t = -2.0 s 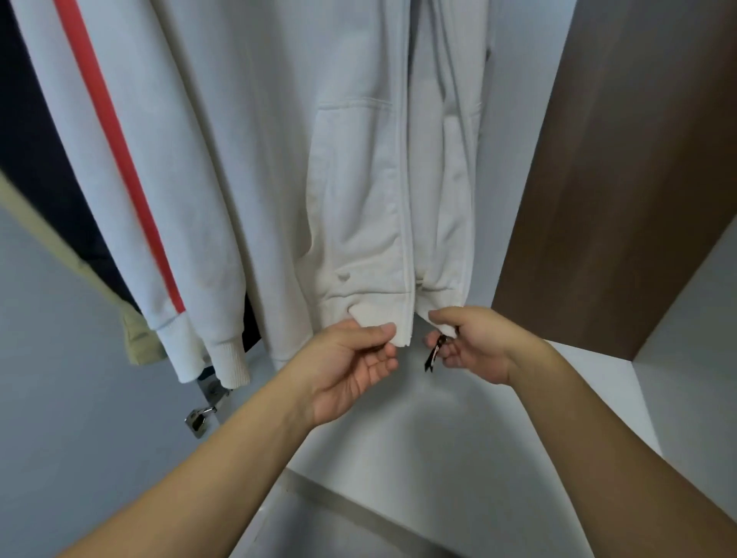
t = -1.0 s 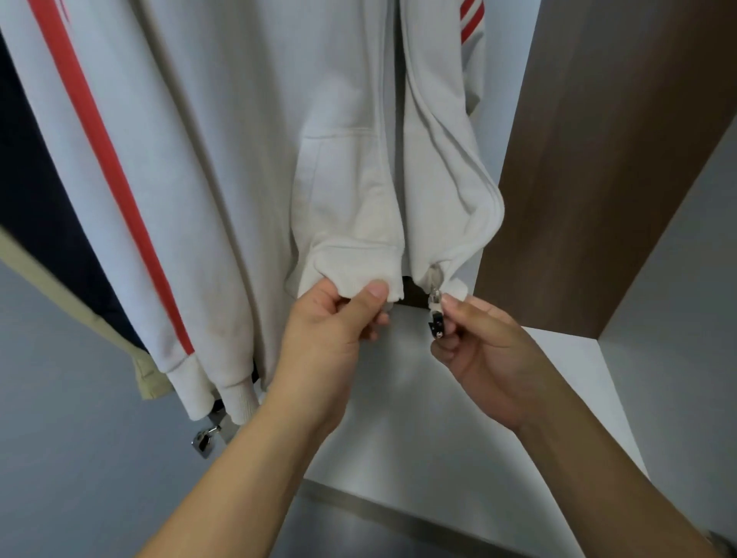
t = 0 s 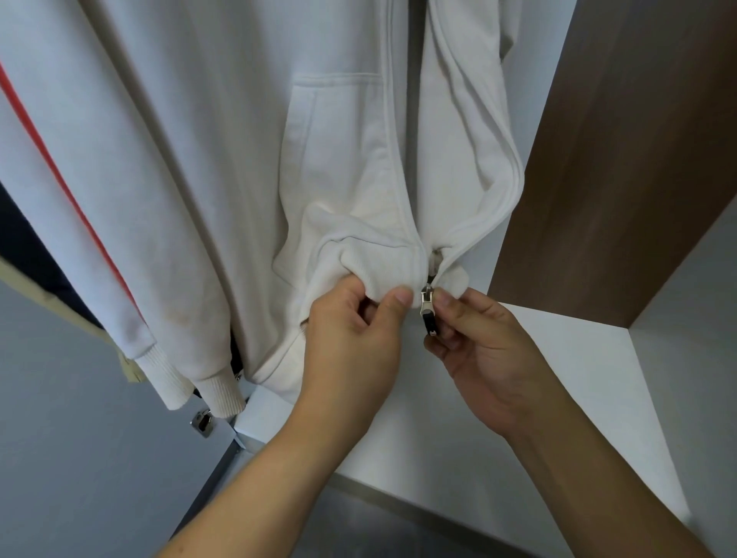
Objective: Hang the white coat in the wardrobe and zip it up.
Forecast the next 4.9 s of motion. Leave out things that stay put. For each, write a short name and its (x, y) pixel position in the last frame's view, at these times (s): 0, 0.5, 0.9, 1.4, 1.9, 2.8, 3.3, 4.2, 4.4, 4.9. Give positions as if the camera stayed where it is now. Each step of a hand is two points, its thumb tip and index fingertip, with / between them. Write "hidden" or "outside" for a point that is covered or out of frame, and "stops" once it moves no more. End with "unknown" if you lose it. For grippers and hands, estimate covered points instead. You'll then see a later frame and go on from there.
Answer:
white hoodie with red stripes: (276, 150) (282, 156) (282, 151) (285, 152) (285, 127) (282, 82) (290, 88) outside outside outside
left hand: (405, 284)/(390, 298) (419, 320)/(412, 341) (427, 327)/(429, 340) (433, 334)/(431, 349) (417, 261)/(420, 273) (449, 221)/(427, 244) (466, 205)/(442, 227) (464, 52)/(445, 66) outside outside
right hand: (435, 297)/(423, 296) (442, 280)/(446, 301) (438, 288)/(438, 307) (441, 292)/(428, 287) (431, 300)/(437, 321) (448, 294)/(455, 321) (455, 300)/(463, 313) (441, 188)/(458, 212) (452, 203)/(454, 209) outside/(429, 24)

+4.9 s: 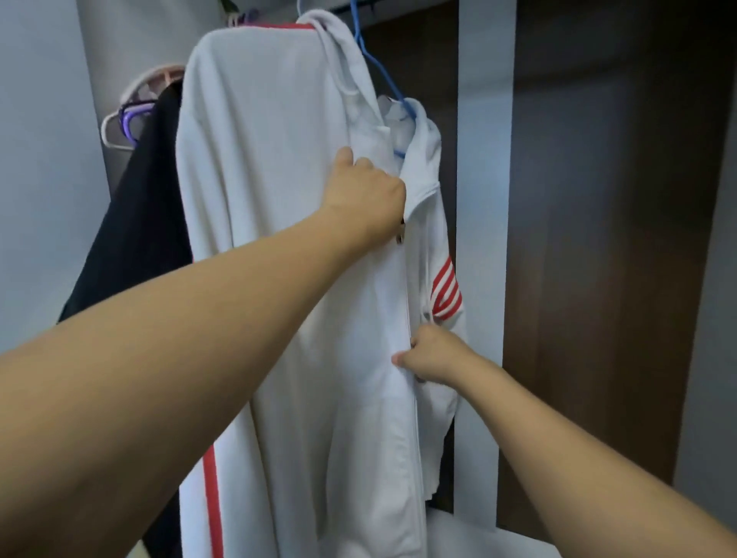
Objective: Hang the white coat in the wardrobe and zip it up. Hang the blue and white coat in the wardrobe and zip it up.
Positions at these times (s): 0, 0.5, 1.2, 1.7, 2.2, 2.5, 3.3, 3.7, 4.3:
white hoodie with red stripes: (334, 305) (348, 265) (326, 266) (307, 47) stops
left hand: (389, 204)/(383, 206) (386, 82)/(387, 87) (382, 158)/(379, 151) outside outside outside unknown
right hand: (393, 356)/(406, 364) (392, 270)/(406, 280) (402, 228)/(421, 204) (427, 53)/(448, 31) outside outside unknown

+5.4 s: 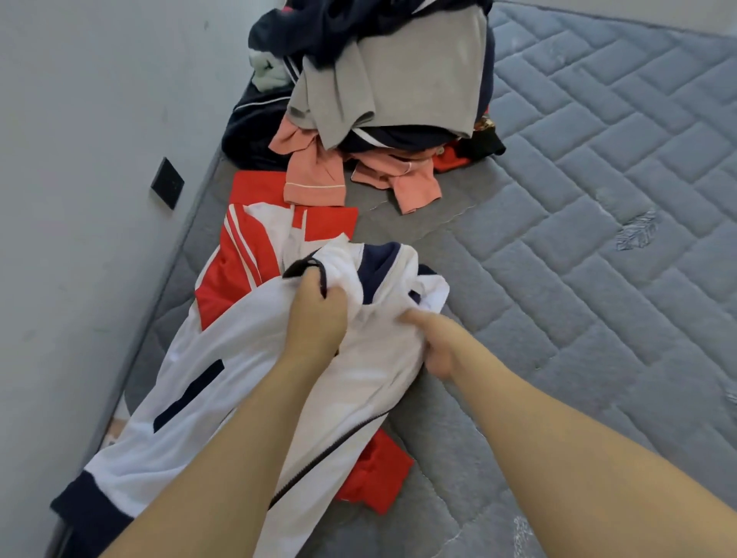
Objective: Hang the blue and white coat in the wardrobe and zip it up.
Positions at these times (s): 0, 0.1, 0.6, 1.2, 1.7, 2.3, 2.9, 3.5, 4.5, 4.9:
right hand: (394, 312)/(399, 315) (426, 274)/(400, 287) unknown

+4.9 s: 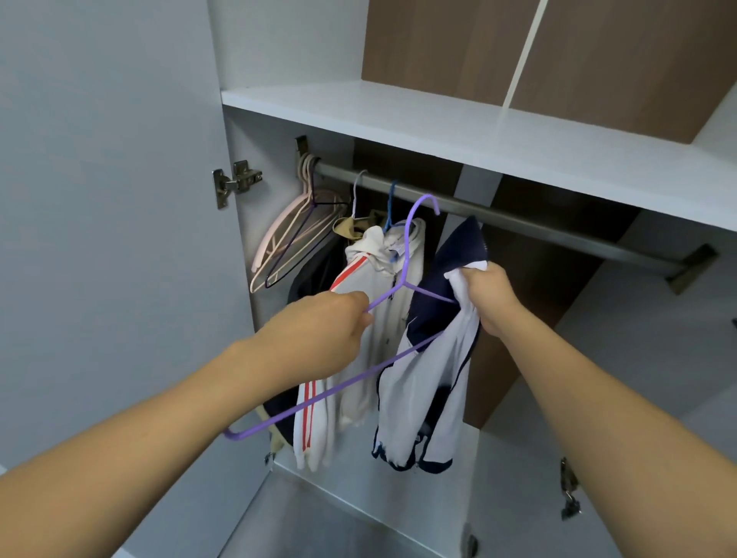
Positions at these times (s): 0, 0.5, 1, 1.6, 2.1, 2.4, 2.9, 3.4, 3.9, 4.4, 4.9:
blue and white jacket: (435, 362) (435, 380) (449, 385) (456, 361) (434, 353) (429, 361) (418, 354) (387, 317) (387, 338) (383, 338) (360, 360)
purple hanger: (374, 328) (418, 296) (448, 307) (479, 301) (498, 251) (487, 255) (462, 212) (421, 204) (422, 238) hidden hidden
left hand: (364, 313)/(349, 326) (405, 307)/(398, 321) (415, 391)/(417, 373) (362, 274)/(375, 280) (451, 248)/(479, 242) (428, 268)/(430, 262) (412, 255)/(408, 263) (381, 235)/(388, 233) (386, 270)/(392, 243) (390, 373)/(400, 353) (376, 440)/(378, 429)
right hand: (450, 273)/(451, 271) (469, 291)/(463, 247) (498, 270)/(504, 271) (531, 280)/(544, 290) (519, 271)/(515, 287) (512, 273)/(511, 283) (474, 299)/(463, 278) (444, 282)/(444, 276) (426, 314)/(430, 296) (414, 365)/(408, 367) (404, 416)/(402, 420)

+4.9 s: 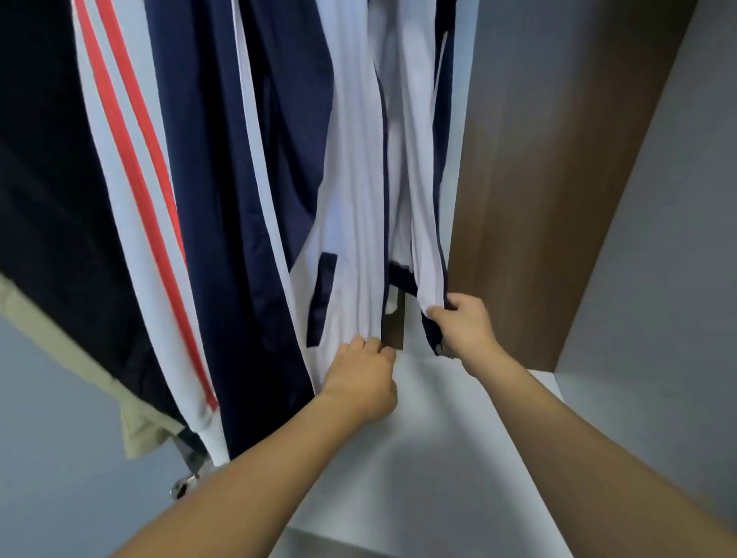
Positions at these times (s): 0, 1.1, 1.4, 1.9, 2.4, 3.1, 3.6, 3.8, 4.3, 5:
blue and white jacket: (317, 207) (322, 246) (313, 259) (303, 266) (312, 255) (313, 258) (311, 261) (310, 260) (312, 258) (315, 255)
left hand: (387, 374)/(387, 356) (426, 380)/(427, 376) (410, 383)/(410, 372) (379, 346)/(372, 359) (380, 323)/(387, 333) (382, 327)/(391, 344) (384, 332)/(377, 375) (386, 335)/(380, 374) (381, 337)/(355, 366) (411, 362)/(418, 379)
right hand: (434, 312)/(431, 318) (445, 350)/(438, 342) (450, 354)/(442, 346) (429, 361)/(422, 357) (399, 337)/(400, 340) (402, 335)/(404, 340) (404, 337)/(406, 345) (406, 334)/(410, 344) (405, 336)/(411, 344) (418, 336)/(424, 349)

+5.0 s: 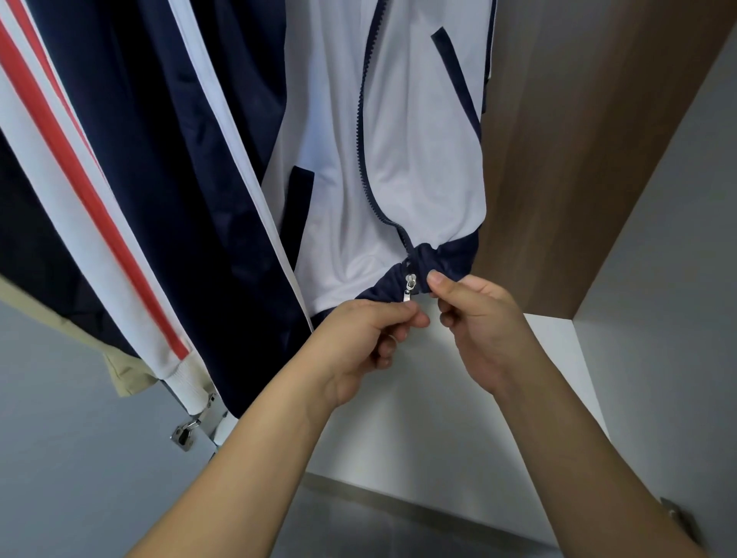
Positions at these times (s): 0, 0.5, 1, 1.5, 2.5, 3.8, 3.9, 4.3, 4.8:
blue and white jacket: (299, 173) (295, 169) (297, 169) (301, 169) (295, 163) (297, 134) (295, 134) (290, 92) outside
left hand: (419, 306)/(427, 326) (388, 284)/(385, 296) (388, 304)/(394, 304) (409, 318)/(398, 317) (406, 268)/(403, 274) (427, 232)/(431, 229) (419, 222)/(429, 219) (426, 69)/(439, 66) outside
right hand: (429, 275)/(436, 291) (420, 283)/(436, 308) (423, 283)/(431, 306) (423, 284)/(430, 307) (420, 297)/(421, 314) (433, 277)/(437, 277) (439, 275)/(444, 280) (430, 216)/(437, 232) (418, 138)/(474, 143)

